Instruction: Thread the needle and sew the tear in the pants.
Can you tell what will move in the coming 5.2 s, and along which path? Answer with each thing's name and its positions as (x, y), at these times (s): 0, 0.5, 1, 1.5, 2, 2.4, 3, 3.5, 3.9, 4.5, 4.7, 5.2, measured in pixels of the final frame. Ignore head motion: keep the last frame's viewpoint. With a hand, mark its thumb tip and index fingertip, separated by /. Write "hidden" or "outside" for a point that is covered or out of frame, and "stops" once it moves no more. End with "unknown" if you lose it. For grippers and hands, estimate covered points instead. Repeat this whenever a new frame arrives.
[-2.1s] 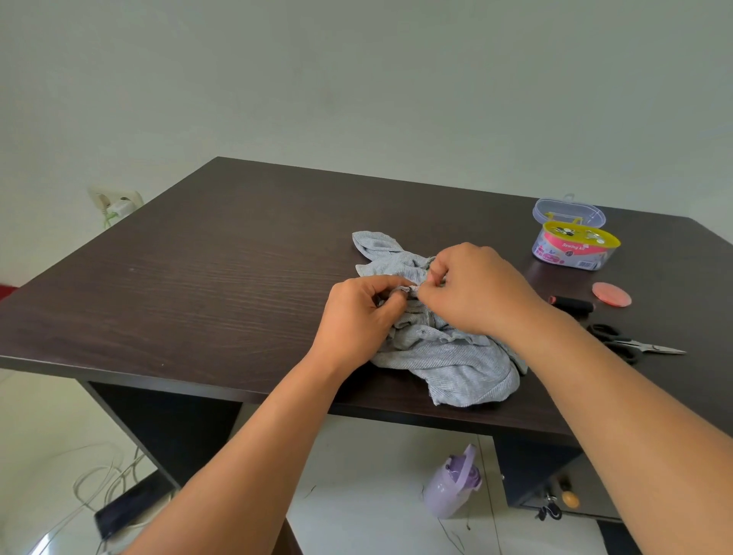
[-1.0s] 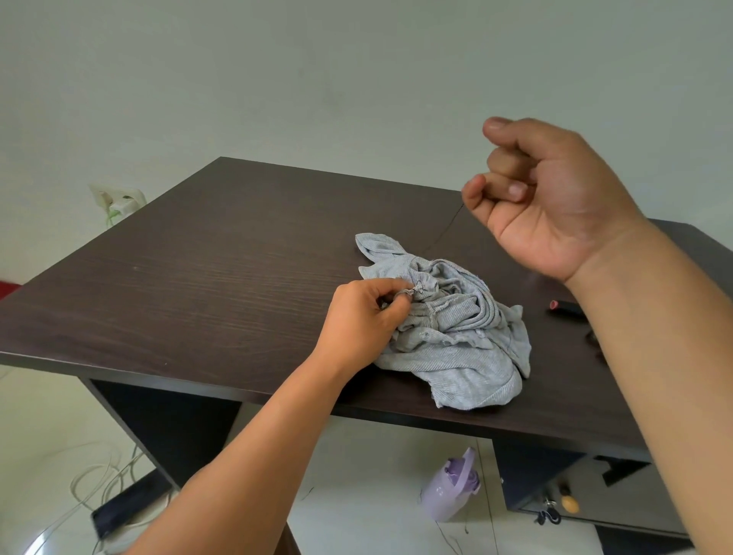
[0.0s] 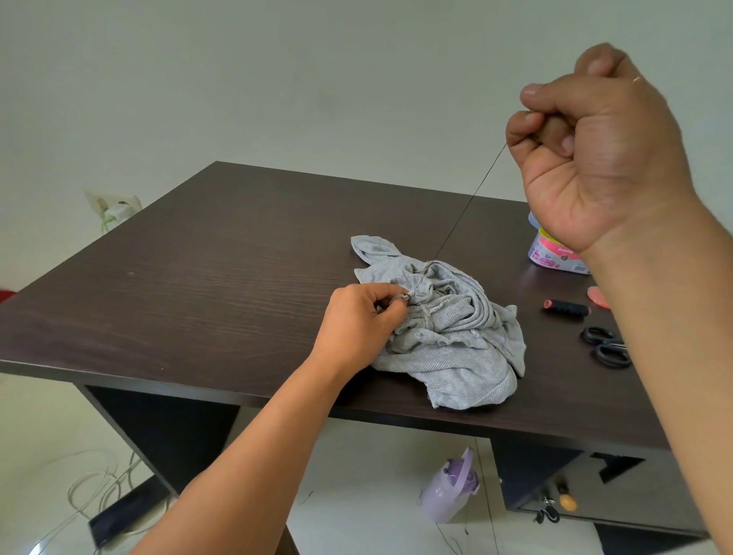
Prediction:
sewing needle with black thread: (636, 80) (618, 105) (598, 81) (588, 61) (646, 43) (626, 14) (622, 13) outside outside outside stops
black-handled scissors: (609, 347) (609, 347) (609, 347) (609, 347) (609, 347) (596, 347) (579, 357) (601, 370) (543, 295) (477, 266) (473, 264) (484, 271)
left hand: (397, 295)/(409, 303) (397, 295)/(414, 283) (446, 241)/(453, 243) (552, 90)/(553, 111) (629, 39)/(627, 70) (600, 3)/(601, 32) (593, 7)/(594, 29) outside/(582, 11) outside/(583, 2) outside stops
right hand: (518, 102)/(589, 80) (539, 119)/(574, 97) outside (607, 21)/(561, 22) (699, 4)/(651, 17) (613, 326)/(603, 326) (599, 354)/(609, 352) (630, 387)/(650, 392) (560, 321)/(572, 323) (473, 288)/(526, 284) (474, 283)/(526, 275) (480, 289)/(543, 280)

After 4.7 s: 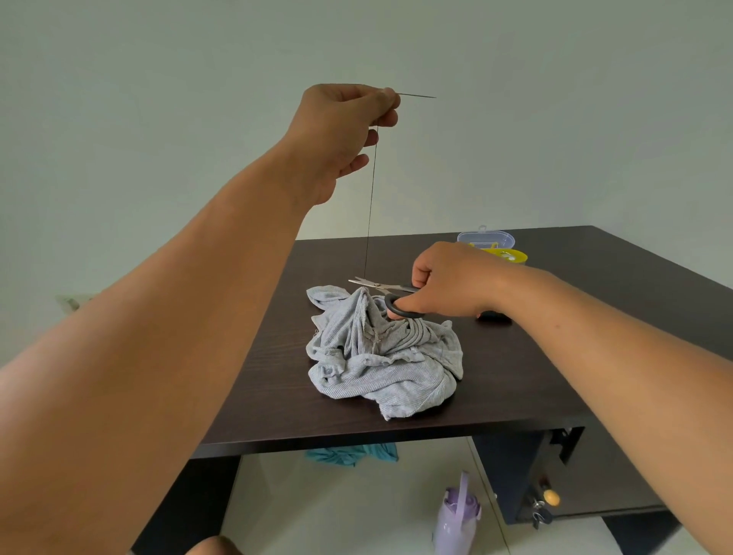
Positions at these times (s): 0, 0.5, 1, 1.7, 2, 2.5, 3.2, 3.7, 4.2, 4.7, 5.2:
sewing needle with black thread: (416, 95) (415, 95) (415, 92) (455, 135) (458, 144) (472, 183) (470, 205) (508, 252) (489, 258) (472, 264) (456, 270)
black-handled scissors: (391, 292) (397, 296) (432, 300) (583, 357) (578, 360) (561, 354) stops
left hand: (391, 97)/(399, 109) (392, 95)/(400, 108) (391, 93)/(399, 105) (433, 134)/(440, 145) (437, 142)/(442, 152) (456, 175)/(462, 189) (452, 206)/(445, 226) (427, 319)/(425, 298) (405, 275)/(394, 281) (387, 291)/(380, 296) (394, 318)/(352, 330)
right hand: (389, 306)/(428, 292) (393, 310)/(438, 293) (433, 304)/(469, 311) (584, 379)/(611, 372) (579, 354)/(586, 352) (471, 177)/(470, 148) (486, 214)/(474, 206) (507, 261)/(504, 249) (420, 318)/(427, 327) (433, 343)/(435, 337) (457, 274)/(441, 261)

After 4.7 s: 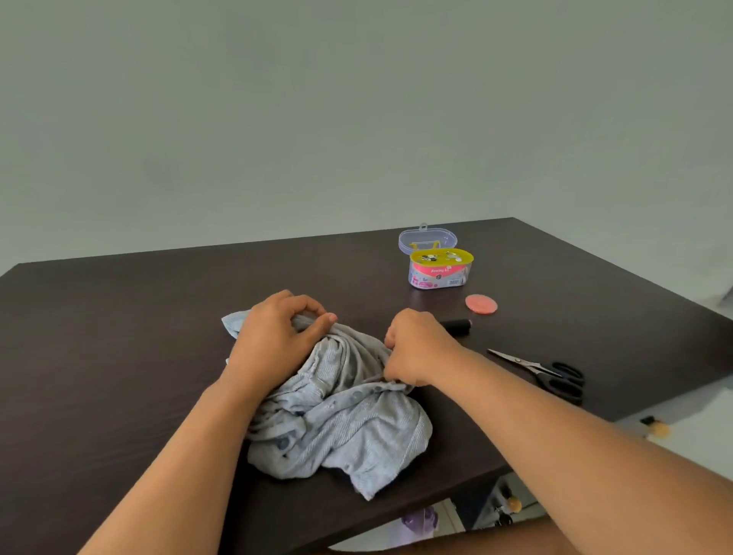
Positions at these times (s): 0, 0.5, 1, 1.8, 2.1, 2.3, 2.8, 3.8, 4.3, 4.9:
grey striped pants: (338, 406) (346, 400) (335, 340) (340, 347) (350, 336) (358, 334) (350, 359) (352, 284) (365, 370) (400, 365)
sewing needle with black thread: (431, 275) (413, 281) (379, 197) hidden hidden hidden hidden hidden hidden hidden
left hand: (335, 315)/(327, 321) (352, 355)/(300, 380) (338, 223)/(347, 233) (365, 294)/(353, 297) (324, 230)/(344, 236) (321, 229)/(342, 220) (346, 256)/(365, 266) (311, 154)/(314, 96) (348, 316)/(365, 313) (390, 320)/(367, 296)
right hand: (394, 371)/(396, 363) (414, 287)/(394, 271) (370, 205)/(351, 181) (415, 253)/(400, 249) (393, 233)/(396, 243) (389, 237)/(403, 259) (360, 274)/(361, 270) (390, 156)/(390, 155) (399, 279)/(406, 293) (427, 278)/(439, 294)

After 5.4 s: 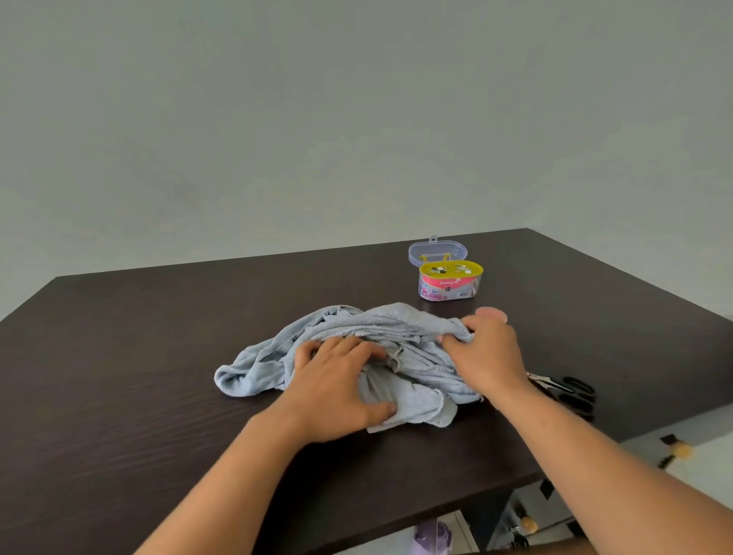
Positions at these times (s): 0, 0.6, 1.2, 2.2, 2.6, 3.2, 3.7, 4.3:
grey striped pants: (378, 357) (371, 352) (370, 353) (351, 349) (340, 336) stops
left hand: (398, 396)/(388, 350) (395, 358)/(382, 323) (391, 360)/(383, 325) (319, 353)/(352, 322) (389, 334)/(372, 329) (371, 322)/(362, 323) (374, 330)/(370, 330) (366, 326)/(364, 323)
right hand: (445, 333)/(457, 351) (468, 304)/(460, 286) (454, 314)/(441, 305) (386, 333)/(378, 329) (388, 318)/(378, 312) (389, 321)/(383, 314) (395, 320)/(385, 314) (410, 314)/(393, 315)

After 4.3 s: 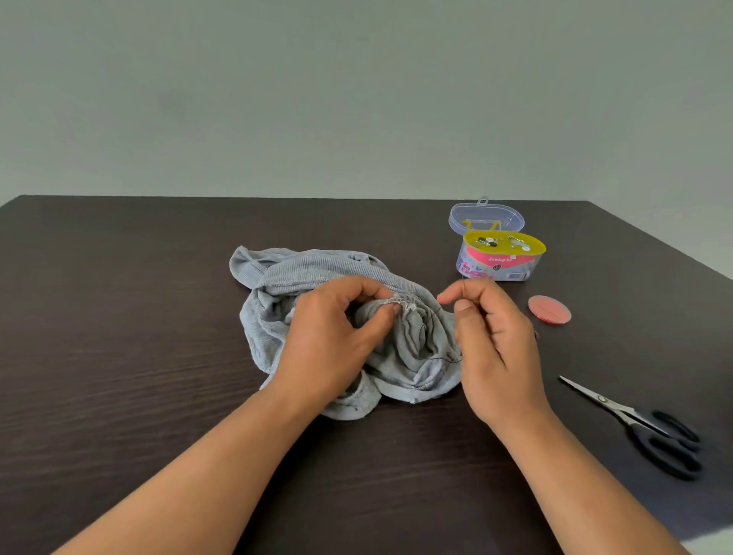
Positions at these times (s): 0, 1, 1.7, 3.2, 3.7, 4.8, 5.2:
sewing needle with black thread: hidden hidden (394, 327) (389, 335) (390, 335) (400, 320) (449, 278)
left hand: (394, 306)/(393, 303) (390, 305)/(385, 303) (388, 313)/(386, 309) (391, 321)/(397, 316) (392, 322)/(397, 315) (394, 324)/(398, 318) (399, 327)/(397, 321)
right hand: (459, 300)/(438, 299) (463, 300)/(455, 302) (397, 342)/(387, 347) (388, 350)/(399, 348) (380, 354)/(398, 350) (406, 301)/(398, 308) (464, 261)/(451, 265)

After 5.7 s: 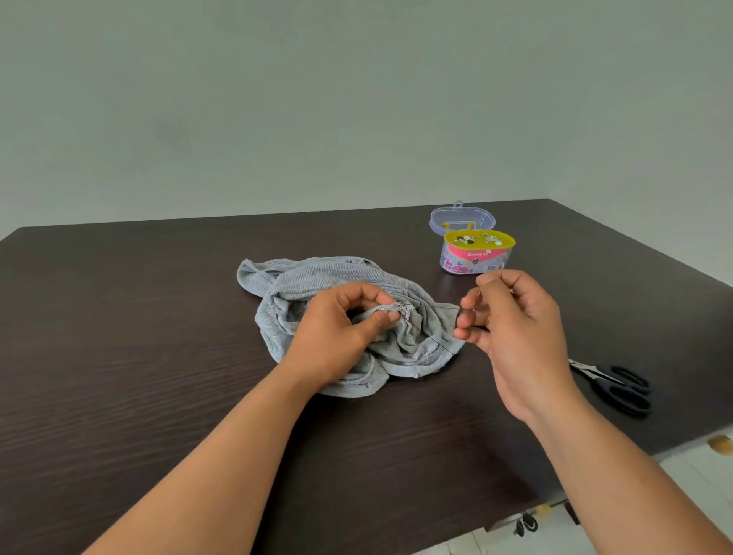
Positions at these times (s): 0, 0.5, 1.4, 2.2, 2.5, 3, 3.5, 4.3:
sewing needle with black thread: (479, 298) (542, 275) (409, 326) (412, 320) (408, 321) (409, 329) (410, 325) (407, 299)
left hand: (394, 315)/(392, 310) (396, 315)/(394, 309) (394, 313)/(394, 309) (400, 318)/(403, 314) (397, 316)/(399, 311) (395, 315)/(393, 312) (399, 321)/(397, 316) (397, 325)/(404, 320)
right hand: (482, 280)/(472, 284) (542, 268)/(538, 268) (418, 340)/(408, 334) (416, 327)/(419, 322) (408, 335)/(419, 324) (408, 341)/(420, 324) (412, 341)/(432, 332) (411, 285)/(404, 304)

